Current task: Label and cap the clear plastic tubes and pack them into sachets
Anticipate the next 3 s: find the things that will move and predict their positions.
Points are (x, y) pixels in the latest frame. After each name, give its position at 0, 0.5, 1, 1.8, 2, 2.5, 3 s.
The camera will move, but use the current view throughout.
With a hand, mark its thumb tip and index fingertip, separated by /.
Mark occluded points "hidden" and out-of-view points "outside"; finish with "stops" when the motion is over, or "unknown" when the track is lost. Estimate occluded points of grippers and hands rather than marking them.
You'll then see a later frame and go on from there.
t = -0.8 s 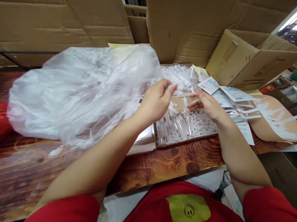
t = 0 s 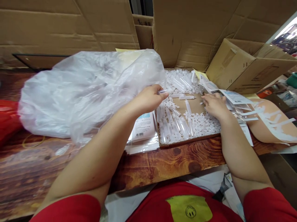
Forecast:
clear plastic tube: (163, 92) (173, 99) (184, 100) (188, 104) (186, 104) (186, 107) (185, 108)
left hand: (168, 94)/(162, 97) (174, 101)/(169, 104) (185, 103)/(179, 107) (188, 108)/(183, 109) (185, 107)/(181, 104) (188, 110)/(180, 107) (189, 110)/(179, 108)
right hand: (204, 101)/(199, 99) (200, 103)/(197, 104) (194, 98)/(193, 98) (196, 98)/(194, 111) (194, 103)/(191, 104) (191, 102)/(194, 109) (190, 103)/(193, 112)

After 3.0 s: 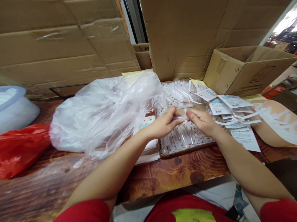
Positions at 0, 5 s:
left hand: (184, 120)/(176, 118) (145, 142)/(147, 136)
right hand: (184, 113)/(189, 120) (192, 118)/(187, 121)

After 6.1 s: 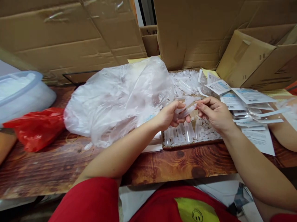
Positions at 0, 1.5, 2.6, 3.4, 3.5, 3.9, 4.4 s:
clear plastic tube: (187, 108) (189, 107) (188, 102) (197, 108) stops
left hand: (186, 106)/(190, 109) (190, 104)/(182, 107) (190, 103)/(193, 107) (199, 111)/(189, 116) (197, 110)/(189, 115) (197, 112)/(190, 114) (197, 113)/(188, 112)
right hand: (196, 104)/(197, 106) (194, 108)/(193, 108) (207, 103)/(208, 93) (206, 106)/(204, 102) (209, 101)/(212, 95) (209, 100)/(211, 101) (207, 99)/(208, 100)

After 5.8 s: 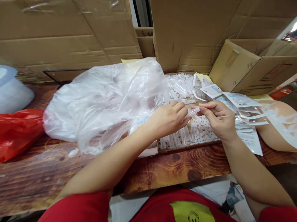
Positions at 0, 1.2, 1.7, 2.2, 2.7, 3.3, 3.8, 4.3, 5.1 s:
clear plastic tube: (193, 112) (194, 111) (185, 98) (172, 96) (177, 106) (185, 107) (184, 109) (189, 111) (187, 112)
left hand: (191, 119)/(183, 115) (191, 117)/(182, 116) (185, 101)/(176, 103) (177, 98)/(168, 101) (184, 108)/(174, 110) (186, 109)/(178, 111) (187, 110)/(180, 112) (189, 113)/(182, 113) (192, 113)/(183, 116)
right hand: (199, 108)/(198, 107) (203, 109)/(206, 114) (208, 99)/(200, 101) (210, 110)/(208, 110) (198, 110)/(200, 103) (199, 108)/(201, 108) (195, 113)/(199, 108) (202, 106)/(197, 114) (199, 112)/(199, 115)

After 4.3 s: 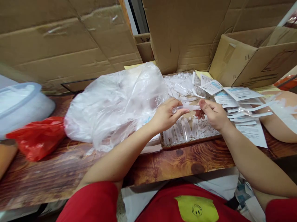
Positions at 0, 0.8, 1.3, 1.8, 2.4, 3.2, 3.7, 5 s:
clear plastic tube: (187, 108) (185, 108) (188, 110) (193, 78) hidden hidden hidden hidden
clear plastic tube: hidden hidden hidden (148, 90) (147, 86) (172, 99) (178, 103) (192, 77)
left hand: (188, 110)/(181, 110) (190, 109)/(183, 113) (189, 115)/(180, 110) (154, 90)/(153, 88) (151, 88)/(145, 86) (175, 99)/(171, 100) (182, 104)/(175, 104) (164, 101)/(157, 93)
right hand: (198, 101)/(196, 110) (196, 107)/(197, 111) (193, 104)/(197, 114) (184, 78)/(188, 76) (216, 108)/(212, 111) (182, 99)/(184, 95) (185, 99)/(188, 107) (184, 81)/(189, 88)

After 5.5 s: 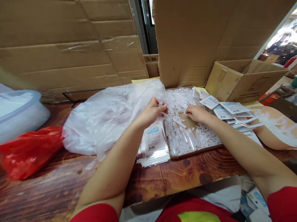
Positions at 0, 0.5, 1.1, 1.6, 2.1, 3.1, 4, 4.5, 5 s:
clear plastic tube: (162, 105) (177, 109) (183, 114) (186, 118) (186, 111) (172, 112) (183, 117) (185, 119) (182, 118)
left hand: (169, 107)/(161, 104) (178, 107)/(177, 111) (184, 111)/(175, 116) (189, 114)/(178, 119) (183, 111)/(179, 116) (177, 114)/(172, 113) (187, 121)/(179, 118) stops
right hand: (188, 116)/(187, 117) (185, 110)/(184, 110) (188, 114)/(189, 116) (188, 119)/(192, 117) (187, 113)/(190, 115) (211, 115)/(207, 114) (188, 118)/(186, 116) (190, 114)/(191, 121) (186, 119)/(190, 122)

